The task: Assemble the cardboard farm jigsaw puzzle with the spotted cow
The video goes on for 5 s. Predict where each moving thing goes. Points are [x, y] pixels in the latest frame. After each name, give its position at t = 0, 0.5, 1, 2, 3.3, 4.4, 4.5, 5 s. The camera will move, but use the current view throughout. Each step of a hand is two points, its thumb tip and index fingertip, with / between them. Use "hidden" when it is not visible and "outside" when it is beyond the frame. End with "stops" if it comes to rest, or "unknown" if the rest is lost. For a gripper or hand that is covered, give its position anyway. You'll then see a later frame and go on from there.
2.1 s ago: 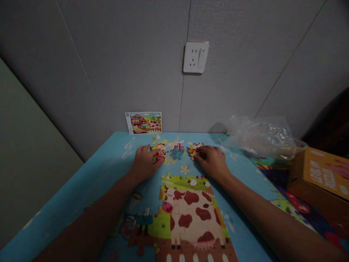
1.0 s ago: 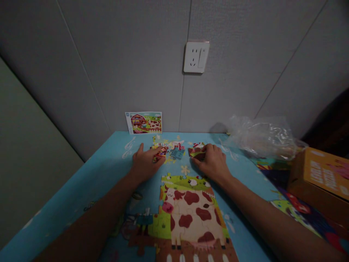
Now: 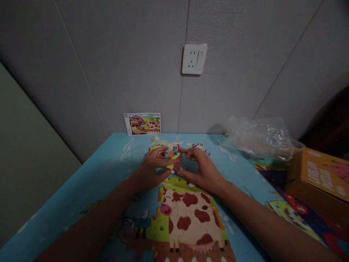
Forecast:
brown and green puzzle piece: [174, 162] [156, 150] hidden hidden hidden hidden hidden hidden
brown puzzle piece with pink pig: hidden [193, 153] [191, 154] [185, 153] hidden hidden hidden hidden
yellow-green and orange puzzle piece: hidden hidden hidden hidden [187, 158] [167, 156] [167, 157] hidden
red, orange and blue puzzle piece: hidden hidden hidden hidden hidden [199, 155] [199, 156] [180, 170]
left hand: [169, 169]/[177, 160] [150, 163]/[159, 146] [152, 164]/[164, 146] [163, 169]/[178, 152] [171, 177]/[175, 151] [168, 171]/[166, 150] [168, 171]/[164, 147] [174, 176]/[180, 157]
right hand: [181, 170]/[188, 160] [196, 158]/[198, 152] [196, 157]/[198, 152] [188, 159]/[194, 155] [193, 156]/[191, 151] [200, 157]/[202, 149] [201, 157]/[203, 150] [187, 161]/[191, 159]

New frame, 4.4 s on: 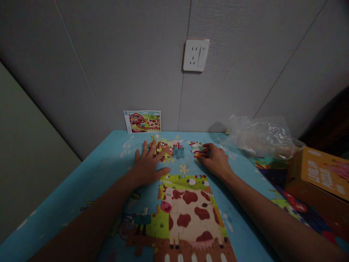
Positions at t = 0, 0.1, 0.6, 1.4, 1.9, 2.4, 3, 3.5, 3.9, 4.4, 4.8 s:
yellow-green and orange puzzle piece: [167, 154] [167, 155] hidden hidden [168, 153] [171, 156] [198, 150] hidden hidden hidden hidden
red, orange and blue puzzle piece: [199, 154] [199, 154] [180, 168] [182, 166] [203, 150] hidden hidden hidden hidden hidden hidden
left hand: [168, 169]/[166, 148] [168, 168]/[164, 145] [174, 174]/[181, 155] [174, 174]/[182, 153] [163, 158]/[163, 141] [169, 161]/[169, 141] [168, 163]/[166, 149] [168, 162]/[166, 151] [168, 162]/[167, 151] [169, 165]/[169, 154] [169, 168]/[168, 157]
right hand: [200, 155]/[203, 147] [201, 156]/[203, 148] [187, 159]/[191, 157] [188, 156]/[187, 149] [200, 152]/[201, 148] [183, 160]/[182, 149] [200, 148]/[202, 144] [181, 164]/[180, 155] [180, 164]/[179, 155] [180, 165]/[182, 159] [183, 163]/[183, 156]

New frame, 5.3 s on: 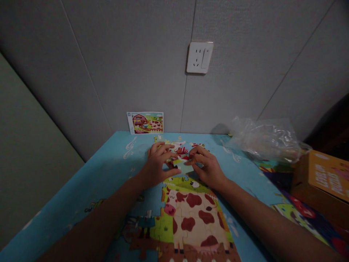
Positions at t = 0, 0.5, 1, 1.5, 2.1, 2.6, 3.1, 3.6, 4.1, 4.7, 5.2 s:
brown and green puzzle piece: hidden hidden hidden hidden hidden hidden [160, 151] [159, 149] [158, 148] [159, 150] [186, 163]
pale blue puzzle piece with red roof edge: [184, 159] [182, 161] [187, 156] [185, 169] [185, 170] [185, 170] [186, 168] [205, 151] [203, 151] [200, 149] hidden
left hand: [178, 171]/[177, 159] [177, 165]/[177, 164] [178, 165]/[180, 164] [173, 169]/[175, 165] [172, 165]/[174, 160] [172, 164]/[174, 161] [168, 173]/[169, 178] [168, 163]/[170, 161] [169, 165]/[166, 150] [160, 154]/[159, 146] [182, 175]/[184, 153]
right hand: [192, 161]/[187, 167] [190, 164]/[183, 161] [193, 154]/[189, 157] [187, 162]/[183, 161] [186, 165]/[183, 165] [185, 168]/[182, 165] [188, 164]/[186, 163] [211, 147]/[210, 148] [210, 146]/[210, 148] [205, 146]/[204, 148] [190, 155]/[185, 162]

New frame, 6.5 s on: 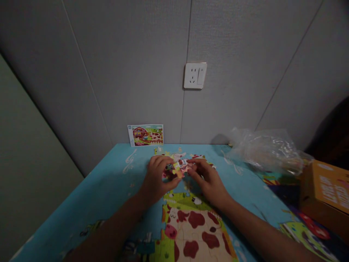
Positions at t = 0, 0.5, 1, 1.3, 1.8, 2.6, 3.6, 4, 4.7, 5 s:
yellow and white patterned puzzle piece: [181, 167] [203, 164] [203, 164] hidden hidden hidden hidden hidden hidden hidden
sky and grass puzzle piece with cloud: [159, 151] [159, 151] [158, 150] [155, 151] [192, 179] [187, 187] [193, 187] [187, 185] [177, 190] [172, 192]
left hand: [177, 178]/[175, 165] [156, 162]/[151, 157] [163, 151]/[157, 148] [154, 148]/[151, 147] [190, 178]/[183, 172] [178, 178]/[182, 178] [186, 209]/[188, 199] [176, 173]/[180, 173] [174, 179]/[174, 180] [175, 182]/[174, 181]
right hand: [190, 170]/[187, 163] [209, 162]/[205, 162] [212, 160]/[207, 159] [213, 160]/[208, 159] [191, 176]/[201, 185] [191, 181]/[196, 186] [197, 180]/[199, 183] [189, 181]/[189, 183] [184, 200]/[191, 195] [184, 206]/[191, 196]

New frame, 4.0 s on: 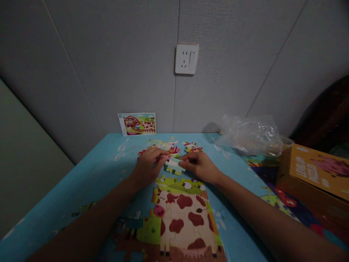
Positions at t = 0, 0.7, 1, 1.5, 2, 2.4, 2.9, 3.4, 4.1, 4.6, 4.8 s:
sky and grass puzzle piece with cloud: [174, 166] [165, 171] [160, 173] stops
red puzzle piece with purple spot: hidden hidden hidden hidden hidden [148, 152] [176, 161] [169, 165] [188, 149] hidden hidden
red, pink and yellow puzzle piece: hidden hidden hidden hidden hidden hidden hidden hidden [148, 153] [146, 147] [144, 141]
left hand: [166, 158]/[170, 158] [165, 164]/[165, 165] [166, 167]/[165, 166] [165, 170]/[162, 165] [153, 155]/[151, 147] [150, 153]/[148, 143] [174, 166]/[174, 145] [166, 159]/[176, 160] [153, 153]/[146, 151] [145, 151]/[143, 143] [145, 145]/[141, 136]
right hand: [179, 165]/[179, 167] [174, 181]/[180, 178] [174, 187]/[180, 178] [175, 182]/[179, 179] [177, 176]/[182, 176] [177, 173]/[181, 175] [178, 160]/[183, 170] [174, 168]/[179, 176] [193, 147]/[197, 157] [192, 145]/[197, 157] [187, 150]/[195, 162]

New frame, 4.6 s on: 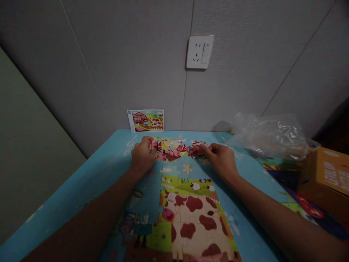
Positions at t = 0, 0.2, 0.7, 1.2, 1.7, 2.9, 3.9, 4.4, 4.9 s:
red, pink and yellow puzzle piece: [154, 144] [152, 138] [188, 155] [197, 150] hidden hidden hidden hidden hidden
red puzzle piece with white barn trim: hidden hidden hidden [160, 152] [158, 145] [189, 149] stops
pale blue sky puzzle piece: hidden hidden hidden hidden hidden [158, 143] [192, 163] [185, 165] [186, 159]
left hand: [153, 148]/[151, 140] [153, 142]/[150, 133] [171, 154]/[174, 141] [162, 155]/[161, 152] [157, 147]/[159, 136] [162, 143]/[155, 138] [183, 162]/[184, 165] [182, 167]/[180, 163] [179, 164]/[177, 162]
right hand: [202, 144]/[207, 157] [197, 148]/[206, 161] [191, 158]/[193, 166] [195, 150]/[199, 159] [194, 151]/[199, 160] [195, 152]/[196, 152] [185, 163]/[192, 169] [187, 159]/[187, 155] [189, 157]/[188, 152]

